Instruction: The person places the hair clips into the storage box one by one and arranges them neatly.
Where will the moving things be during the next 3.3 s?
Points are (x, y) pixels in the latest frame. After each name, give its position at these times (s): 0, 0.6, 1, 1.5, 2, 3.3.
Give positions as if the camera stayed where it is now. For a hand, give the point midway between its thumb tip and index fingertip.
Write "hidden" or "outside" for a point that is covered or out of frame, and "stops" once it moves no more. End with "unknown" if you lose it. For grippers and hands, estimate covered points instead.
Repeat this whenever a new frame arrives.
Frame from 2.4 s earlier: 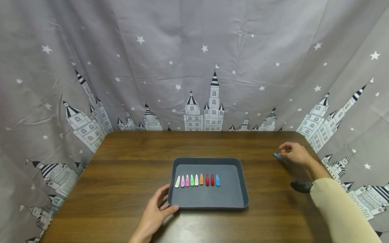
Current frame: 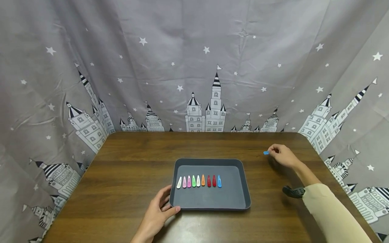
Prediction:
blue hair clip: (267, 153) (253, 154) (246, 155) (234, 160) (228, 170) (224, 183)
right hand: (261, 151) (246, 154) (241, 154) (228, 157) (222, 166) (216, 178)

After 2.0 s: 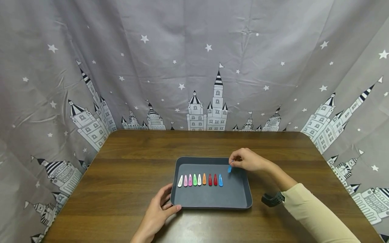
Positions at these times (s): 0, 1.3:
blue hair clip: (230, 169) (226, 182)
right hand: (223, 165) (218, 178)

